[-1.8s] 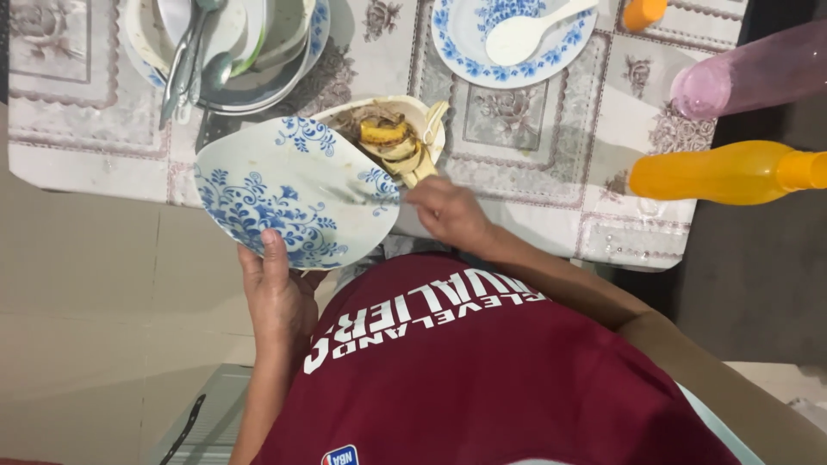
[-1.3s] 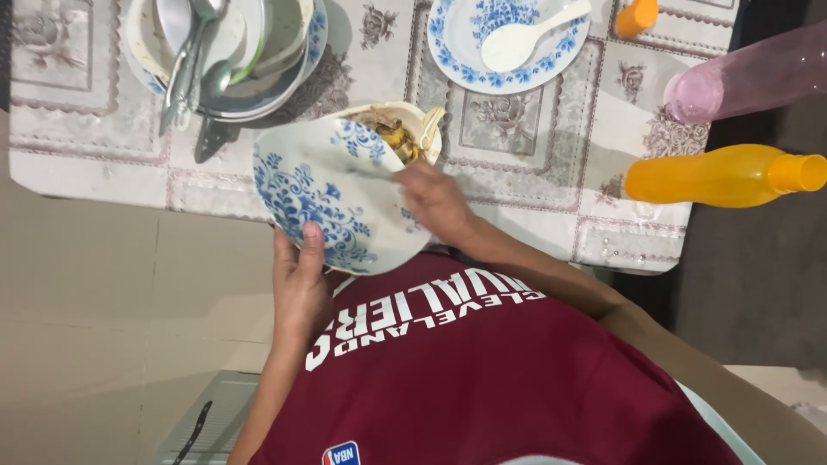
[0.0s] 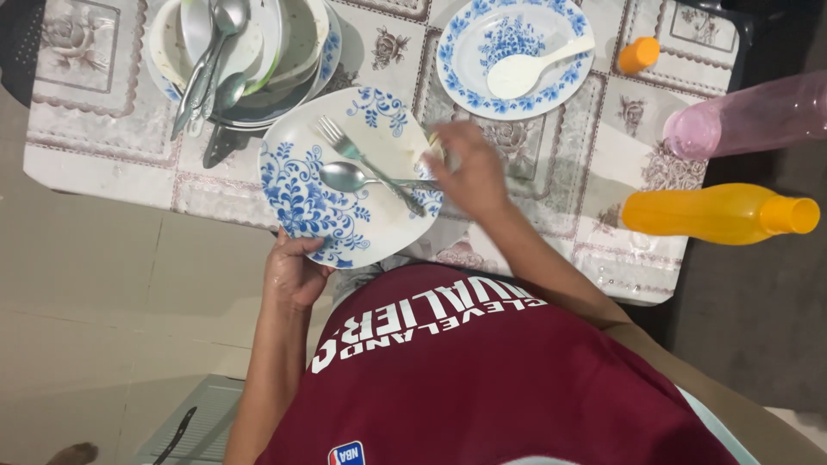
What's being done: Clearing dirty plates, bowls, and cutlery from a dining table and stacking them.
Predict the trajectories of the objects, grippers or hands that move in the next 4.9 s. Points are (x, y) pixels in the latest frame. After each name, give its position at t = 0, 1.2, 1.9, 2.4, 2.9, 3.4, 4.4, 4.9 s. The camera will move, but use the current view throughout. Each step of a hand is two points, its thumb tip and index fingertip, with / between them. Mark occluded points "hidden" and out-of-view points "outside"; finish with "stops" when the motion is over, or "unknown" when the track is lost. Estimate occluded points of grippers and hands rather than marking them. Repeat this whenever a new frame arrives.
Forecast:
square white plate with blue flowers: (350, 177) (374, 171) (457, 144) (455, 149) (442, 150) (432, 145) (411, 105) (375, 122)
metal fork and spoon pair: (368, 172) (469, 115) (550, 118) (546, 122) (529, 122) (513, 104) (483, 57) (407, 46)
stack of plates and bowls with spoons: (243, 54) (243, 54) (243, 54) (243, 54) (243, 54) (243, 54) (284, 87) (283, 88)
metal spoon with dark handle: (225, 101) (225, 101) (279, 149) (282, 162) (326, 123) (274, 87) (276, 107) (278, 108)
left hand: (319, 243)/(304, 207) (302, 205)/(313, 162) (279, 211)/(226, 186) (270, 230)/(263, 227) (252, 148)/(252, 152) (230, 143)/(222, 142) (225, 121)/(226, 114) (223, 124)/(222, 112)
right hand: (427, 155)/(431, 131) (455, 140)/(460, 143) (520, 158)/(521, 157) (516, 162)/(517, 159) (500, 160)/(503, 157) (488, 151)/(489, 145) (467, 75)/(469, 85) (398, 74)/(403, 90)

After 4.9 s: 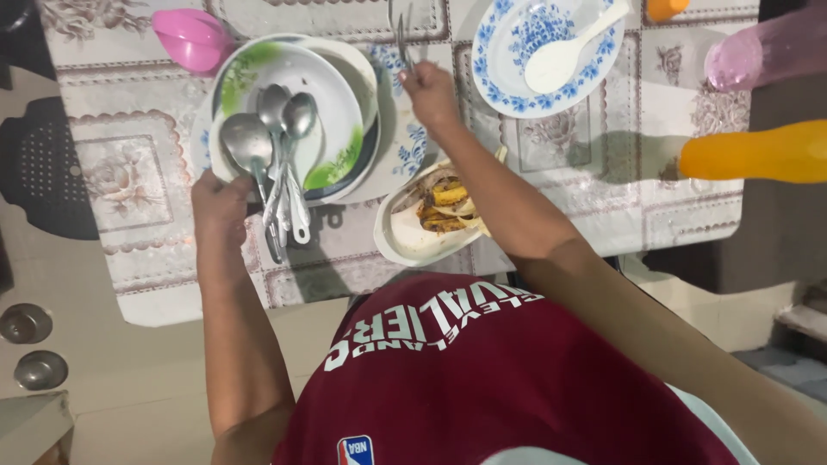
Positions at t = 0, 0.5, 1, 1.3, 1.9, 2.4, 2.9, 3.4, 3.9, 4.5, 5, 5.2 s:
square white plate with blue flowers: (388, 129) (380, 166) hidden hidden hidden hidden hidden hidden hidden hidden hidden hidden
metal fork and spoon pair: (402, 41) (394, 55) (533, 30) (546, 58) (542, 72) (583, 36) (488, 126) (495, 125) (398, 79) (260, 14) outside hidden
stack of plates and bowls with spoons: (291, 120) (294, 120) (276, 117) (244, 116) (244, 116) (244, 116) (244, 116) (244, 116) (244, 116) (242, 118) (227, 114) (285, 85)
metal spoon with dark handle: (291, 139) (294, 137) (276, 134) (247, 128) (247, 128) (247, 128) (247, 128) (247, 128) (247, 128) (238, 133) (228, 128) (282, 96)
oval platter with blue floral rim: (548, 46) (548, 46) (548, 46) (548, 46) (525, 53) (467, 86) (353, 58) (436, 36) (407, 71) stops
white plastic rice paddle: (562, 58) (562, 58) (562, 58) (562, 58) (560, 78) (579, 40) (502, 24) (540, 58) (386, 49) (281, 36) (294, 26) (370, 0)
left hand: (247, 178)/(242, 165) (248, 171)/(245, 168) (241, 170)/(195, 168) (411, 137)/(395, 99) (482, 115)/(481, 110) (423, 145)/(411, 128) (296, 159)/(283, 138) (162, 176)/(135, 177) (135, 146)/(119, 149) (150, 149)/(111, 155) (126, 143)/(79, 150) (190, 105)/(135, 105)
right hand: (400, 73)/(408, 89) (392, 89)/(391, 93) (567, 52)/(562, 36) (559, 75)/(561, 58) (570, 64)/(565, 62) (567, 69)/(596, 68) (462, 69)/(460, 59) (494, 74)/(509, 58) (367, 86)/(380, 85) (297, 80)/(297, 78) (300, 71)/(299, 66) (362, 41)/(359, 43)

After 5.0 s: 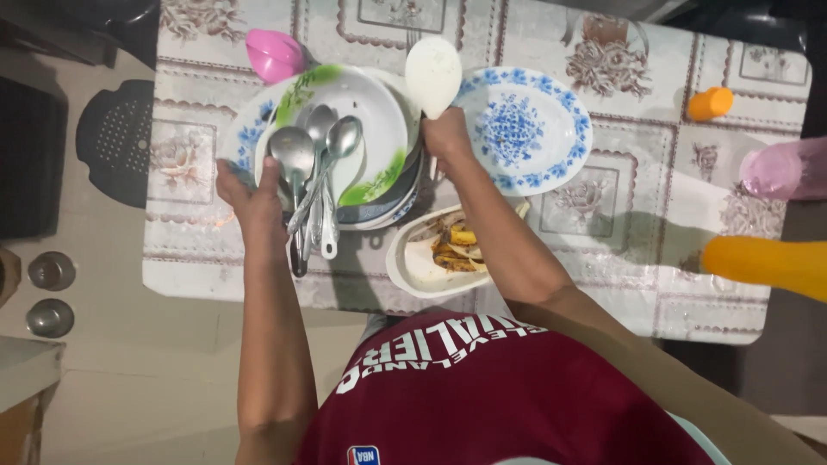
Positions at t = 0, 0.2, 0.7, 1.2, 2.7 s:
metal fork and spoon pair: (416, 54) hidden hidden hidden (406, 148)
stack of plates and bowls with spoons: (331, 142) (389, 126) (500, 125) (490, 138) (336, 215)
metal spoon with dark handle: (333, 155) (389, 136) (498, 133) (490, 142) (323, 224)
white plastic rice paddle: (433, 83) (503, 74) (622, 96) (617, 113) (443, 148)
left hand: (270, 158)/(221, 157) (332, 134)/(280, 126) (464, 119)/(420, 107) (459, 130)/(404, 115) (251, 282)/(241, 271)
right hand: (423, 120)/(420, 114) (486, 104)/(481, 105) (602, 130)/(599, 123) (610, 135)/(615, 135) (408, 192)/(403, 198)

